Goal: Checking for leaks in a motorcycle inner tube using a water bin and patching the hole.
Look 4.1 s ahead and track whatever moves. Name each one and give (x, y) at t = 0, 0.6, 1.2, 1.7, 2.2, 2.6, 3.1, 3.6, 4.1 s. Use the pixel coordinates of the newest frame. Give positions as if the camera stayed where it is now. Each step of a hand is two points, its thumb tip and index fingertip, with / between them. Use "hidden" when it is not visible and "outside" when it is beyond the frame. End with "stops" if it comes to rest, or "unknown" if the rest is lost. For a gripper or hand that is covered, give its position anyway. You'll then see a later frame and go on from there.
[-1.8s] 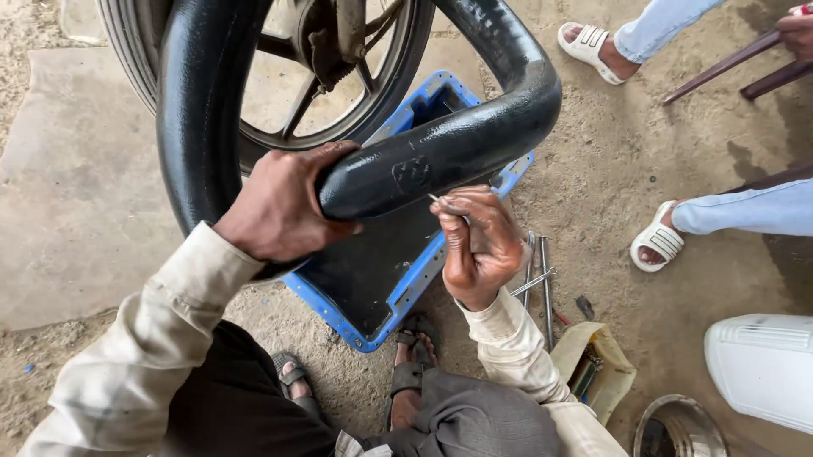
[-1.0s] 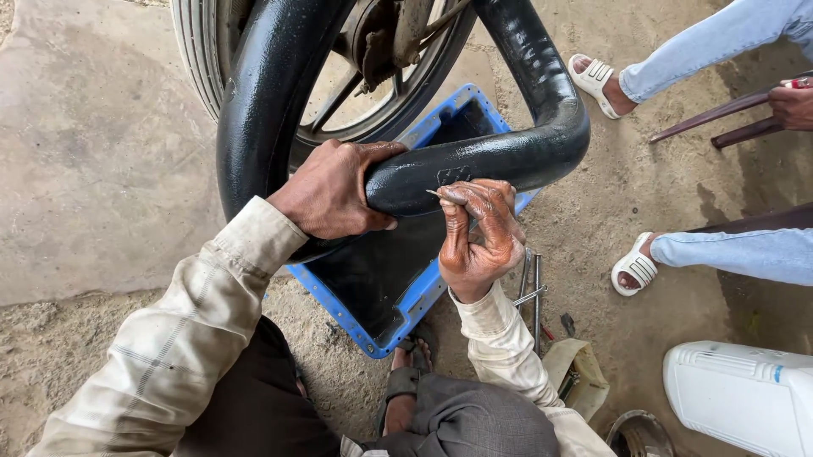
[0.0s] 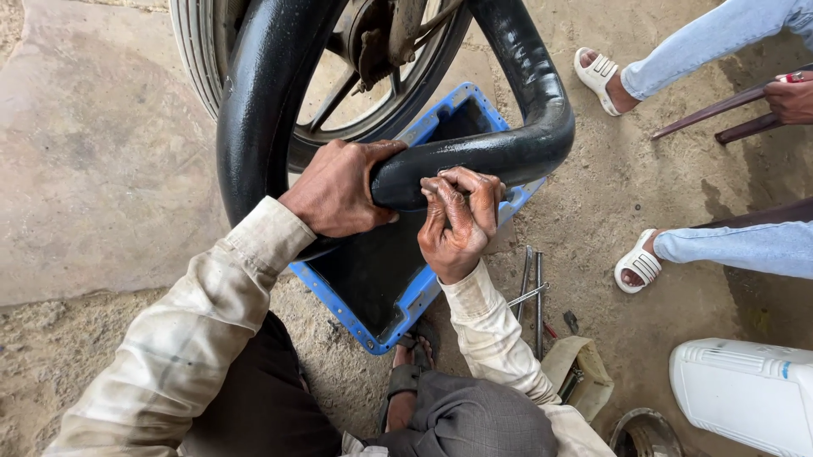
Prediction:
black rubber inner tube: (400, 178) (445, 234) (449, 264) (442, 260) (440, 253) (442, 251) (446, 250) stops
small red-handled tool: (549, 330) hidden hidden hidden (435, 177) (432, 197) stops
left hand: (388, 220)/(406, 146) (410, 268)/(437, 205) (414, 293)/(442, 249) (408, 286)/(424, 243) (413, 273)/(422, 237) stops
right hand: (426, 184)/(430, 179) (488, 265)/(501, 251) (539, 324)/(543, 321) (543, 248)/(549, 246) (430, 175)/(431, 173) (429, 203)/(433, 201) (425, 204)/(433, 198) (422, 205)/(422, 192) (425, 202)/(424, 190)

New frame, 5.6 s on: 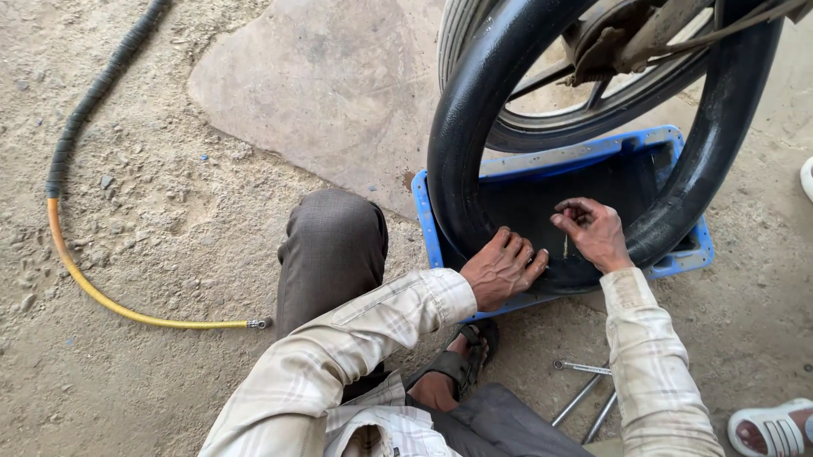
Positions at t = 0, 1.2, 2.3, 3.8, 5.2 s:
black rubber inner tube: (559, 275) (554, 279) (554, 277) (554, 275) (516, 277)
right hand: (558, 216)/(558, 208) (557, 226)/(560, 214) (561, 224)/(564, 207) (574, 239)/(573, 201) (631, 353)/(661, 355)

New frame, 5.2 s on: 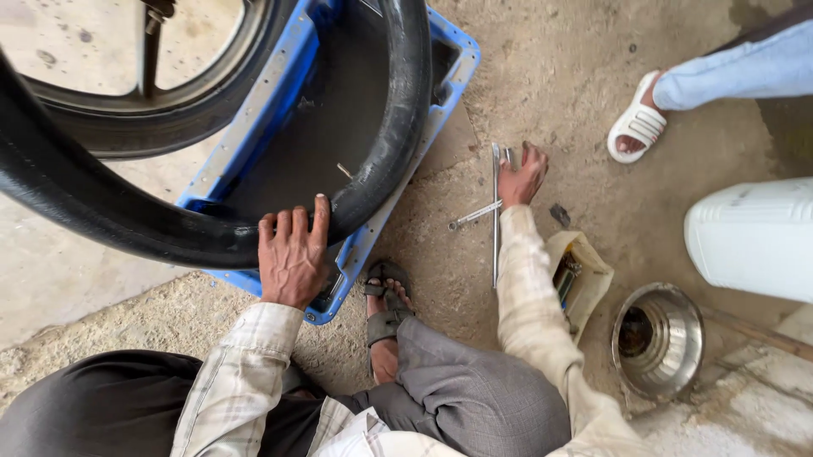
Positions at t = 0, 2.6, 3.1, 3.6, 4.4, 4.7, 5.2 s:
black rubber inner tube: (340, 213) outside hidden hidden hidden hidden hidden
blue plastic water bin: (318, 124) (318, 124) (280, 168) (265, 220) outside outside outside
left hand: (312, 239)/(316, 191) (81, 257)/(66, 241) (214, 301)/(240, 302) (147, 325)/(172, 351) outside outside outside
right hand: (502, 162)/(523, 142) outside (371, 14)/(390, 4) (407, 57)/(436, 92) (39, 214)/(115, 229) outside outside

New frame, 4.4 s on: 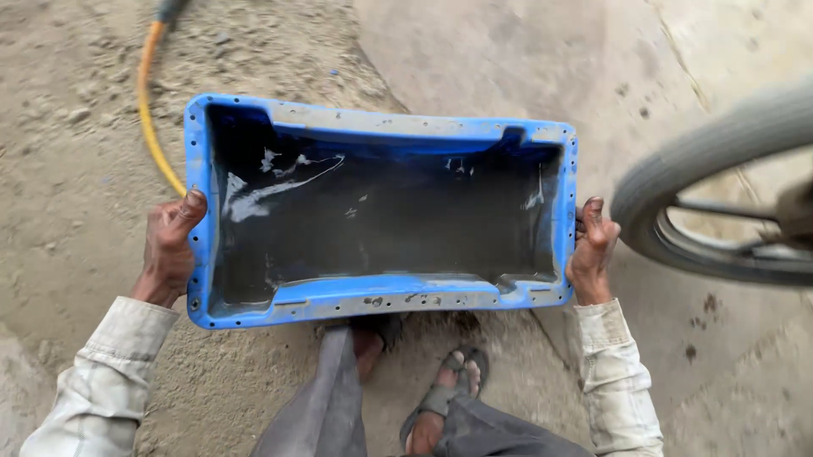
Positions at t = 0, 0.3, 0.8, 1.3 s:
blue plastic water bin: (381, 212) (331, 136) (346, 91) (374, 57)
left hand: (196, 193)/(184, 234) (149, 149)/(152, 202) (174, 109)/(179, 166) (341, 139)/(380, 128)
right hand: (601, 196)/(577, 230) (567, 75)/(543, 122) (552, 14)/(544, 68) (582, 175)/(545, 126)

